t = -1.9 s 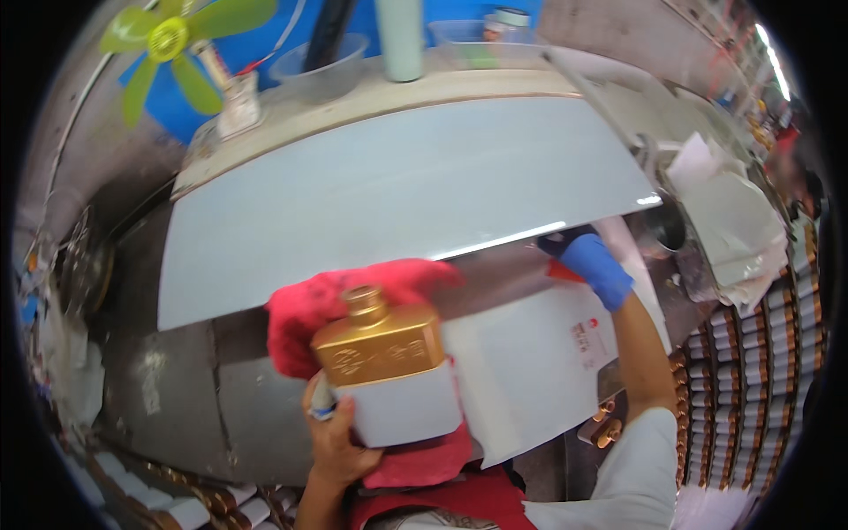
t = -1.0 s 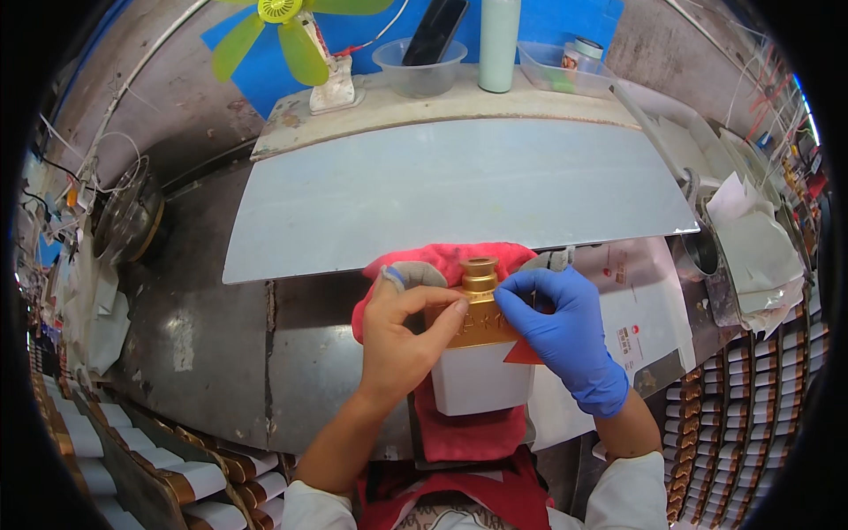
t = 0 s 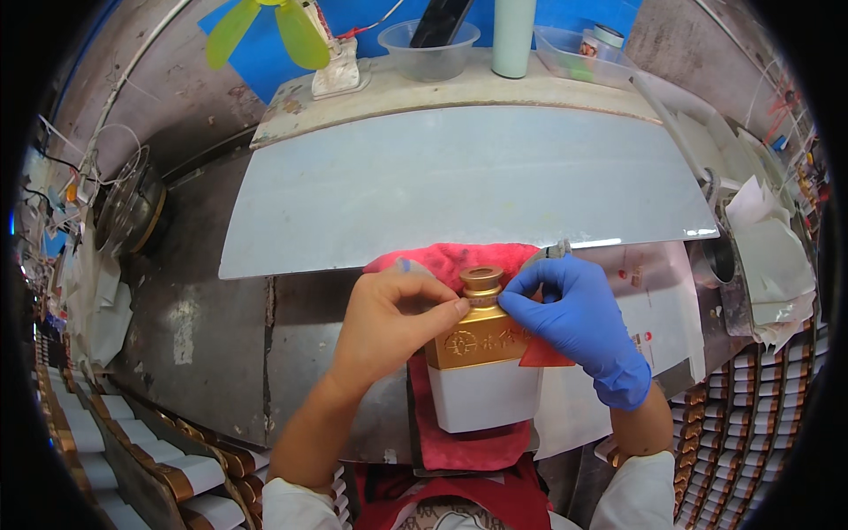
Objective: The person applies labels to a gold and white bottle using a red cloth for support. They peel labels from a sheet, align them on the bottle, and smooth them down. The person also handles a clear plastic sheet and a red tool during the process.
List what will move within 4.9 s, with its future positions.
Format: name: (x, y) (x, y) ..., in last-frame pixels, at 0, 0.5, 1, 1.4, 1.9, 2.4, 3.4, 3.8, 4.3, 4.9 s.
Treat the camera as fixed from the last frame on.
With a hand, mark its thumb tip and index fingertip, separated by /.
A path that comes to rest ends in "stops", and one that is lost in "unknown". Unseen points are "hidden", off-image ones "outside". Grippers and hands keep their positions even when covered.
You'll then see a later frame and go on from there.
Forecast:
gold and white bottle: (484, 362) (484, 362) (485, 362) (483, 362) (481, 362) (481, 360) (475, 363) (468, 362) (458, 378) (476, 363)
red plastic squeegee: (543, 354) (548, 349) (550, 347) (549, 345) (547, 342) (552, 337) (534, 396) (539, 387) (548, 384) (559, 381)
small clear label strip: (484, 302) (477, 303) (485, 302) (481, 301) (475, 301) (479, 297) (461, 298) (460, 296) hidden hidden
left hand: (461, 306)/(456, 304) (446, 307)/(446, 300) (463, 307)/(471, 273) (462, 305)/(470, 272) (450, 303)/(461, 274) (462, 304)/(463, 275) (446, 307)/(454, 283) (439, 297)/(458, 273) (421, 246)/(459, 275) (491, 376)/(450, 304)
right hand: (512, 298)/(514, 295) (507, 297)/(511, 295) (507, 298)/(510, 294) (502, 298)/(507, 294) (498, 297)/(503, 294) (512, 285)/(513, 275) (527, 317)/(520, 252) (534, 329)/(493, 278) (474, 344)/(413, 322) (557, 318)/(539, 260)

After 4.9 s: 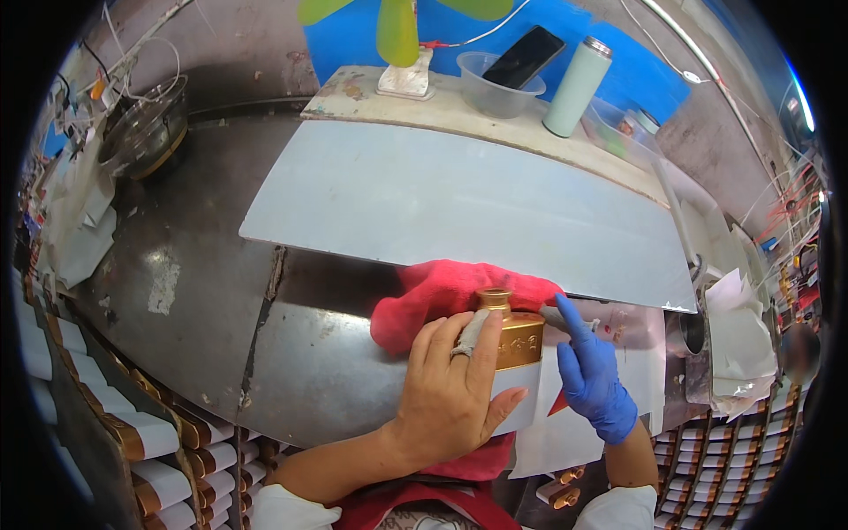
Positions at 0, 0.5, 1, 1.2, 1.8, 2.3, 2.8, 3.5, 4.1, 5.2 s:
gold and white bottle: (510, 371) (503, 372) (524, 382) (514, 391) (479, 373) (475, 372) (483, 370) (483, 370) (480, 365) (477, 375)
red plastic squeegee: (558, 403) (549, 409) (571, 425) (615, 392) (631, 334) (621, 344) (599, 490) (524, 449) (519, 442) (524, 448)
clear label with red logo and text: (619, 329) (619, 329) (619, 329) (619, 329) (607, 323) (612, 318) (550, 443) (479, 406) (479, 394) (476, 407)
left hand: (517, 385)/(501, 315) (470, 335)/(459, 320) (532, 370)/(533, 320) (544, 367)/(530, 317) (444, 423)/(419, 362) (441, 422)/(417, 354) (459, 466)/(443, 401) (456, 387)/(449, 385) (482, 403)/(429, 332) (441, 397)/(418, 333)
right hand: (564, 349)/(563, 297) (549, 358)/(557, 304) (573, 381)/(588, 338) (615, 349)/(621, 327) (606, 315)/(612, 303) (623, 312)/(624, 309) (576, 439)/(577, 431) (511, 396)/(518, 391) (497, 402)/(526, 353) (530, 394)/(515, 370)

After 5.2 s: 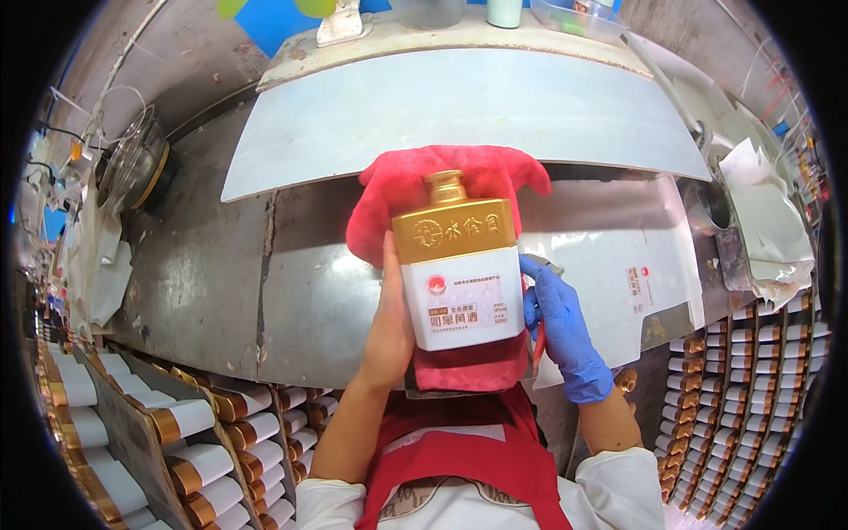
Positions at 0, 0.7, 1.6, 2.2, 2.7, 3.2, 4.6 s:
red plastic squeegee: (538, 347) (527, 357) (529, 354) (544, 351) (547, 343) (596, 284) (492, 299)
clear label with red logo and text: (466, 302) (467, 301) (467, 301) (471, 301) (473, 303) (467, 300) (446, 304)
left hand: (415, 289)/(394, 237) (468, 317)/(396, 238) (451, 301)/(393, 233) (436, 293)/(399, 230) (450, 305)/(458, 252) (449, 313)/(419, 234) (464, 347)/(405, 264)
right hand: (527, 279)/(512, 261) (496, 307)/(513, 251) (493, 303)/(510, 254) (506, 299)/(513, 252) (532, 275)/(526, 245) (610, 284)/(595, 253) (503, 322)/(502, 269)

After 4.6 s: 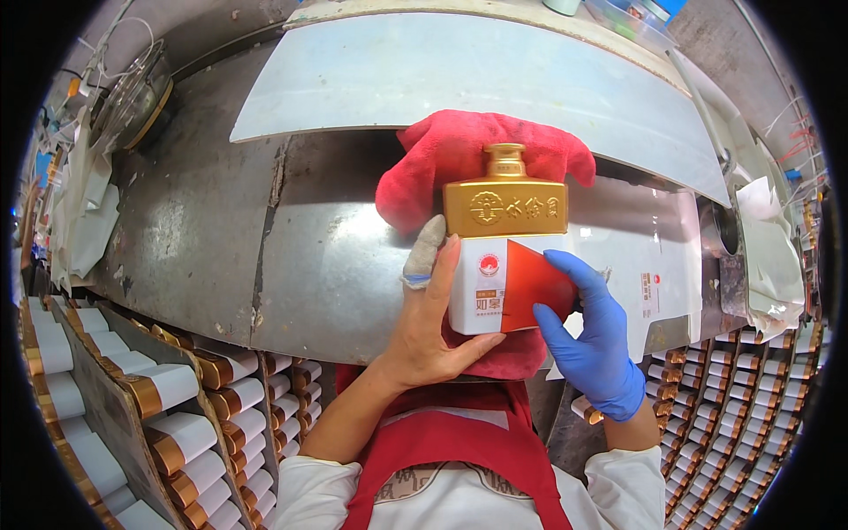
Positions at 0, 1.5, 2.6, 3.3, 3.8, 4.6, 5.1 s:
gold and white bottle: (506, 244) (508, 244) (508, 244) (514, 261) (556, 310) (608, 462) (576, 436)
red plastic squeegee: (535, 286) (493, 297) (496, 329) (580, 194) (655, 292) (601, 493) (574, 446)
clear label with red logo and text: (493, 286) (517, 278) (517, 278) (518, 297) (535, 355) (601, 464) hidden
left hand: (491, 332)/(449, 236) (417, 311)/(400, 243) (434, 368)/(429, 342) (485, 340)/(470, 278) (462, 317)/(449, 270) (526, 407)/(570, 340) (496, 368)/(517, 330)
right hand: (542, 311)/(552, 257) (510, 334)/(501, 315) (505, 358)/(497, 342) (532, 153)/(537, 156) (596, 253)/(602, 236) (618, 476)/(619, 477) (588, 441)/(584, 448)

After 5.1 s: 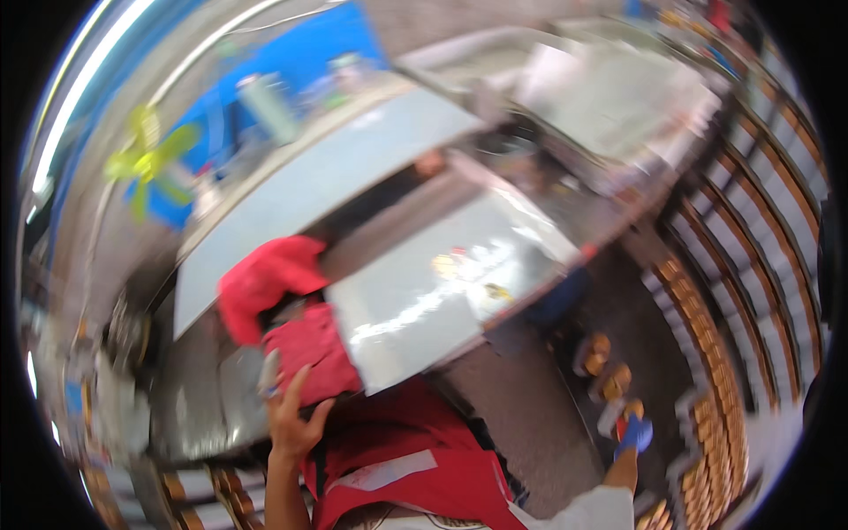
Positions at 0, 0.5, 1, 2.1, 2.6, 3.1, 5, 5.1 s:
gold and white bottle: (619, 419) hidden hidden hidden hidden (597, 417) stops
red plastic squeegee: (621, 429) hidden hidden hidden (422, 343) (424, 404) (629, 306) (627, 319)
left hand: (330, 403)/(307, 369) (278, 424)/(252, 403) unknown
right hand: (633, 415)/(636, 423) (621, 318)/(621, 320) (508, 293)/(508, 268) (299, 337)/(313, 321) (391, 321)/(402, 277) (407, 361)/(413, 350) (638, 247)/(632, 248) (631, 270)/(625, 269)

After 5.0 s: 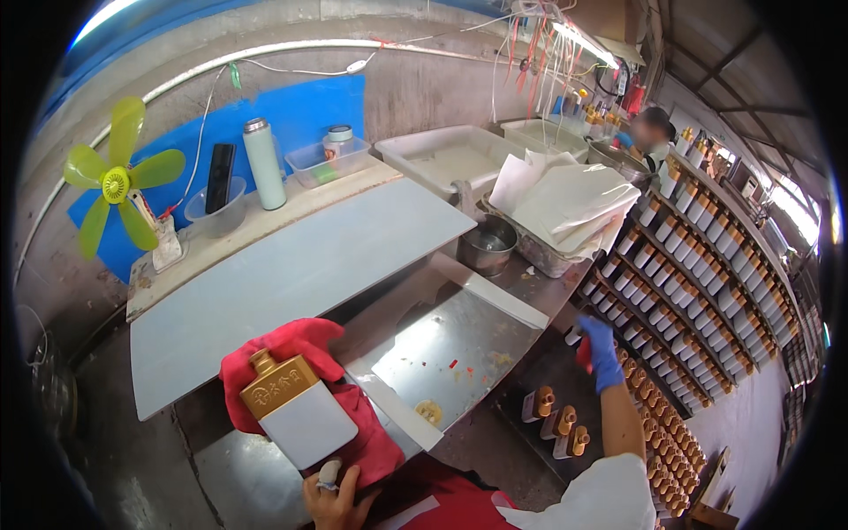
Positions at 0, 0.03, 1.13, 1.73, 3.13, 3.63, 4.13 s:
red plastic squeegee: (584, 354) (585, 363) (510, 374) (484, 218) (484, 177) (516, 199) (521, 205)
left hand: (373, 492)/(356, 470) (373, 491)/(357, 471) (362, 463)/(350, 464) (354, 454)/(345, 446) (480, 178)/(480, 181) (454, 164)/(460, 179) (505, 180)/(492, 187)
right hand: (587, 313)/(581, 315) (583, 329)/(577, 330) (519, 368)/(500, 353) (467, 205)/(462, 212) (491, 172)/(482, 167) (522, 188)/(513, 189) (505, 192)/(498, 196)

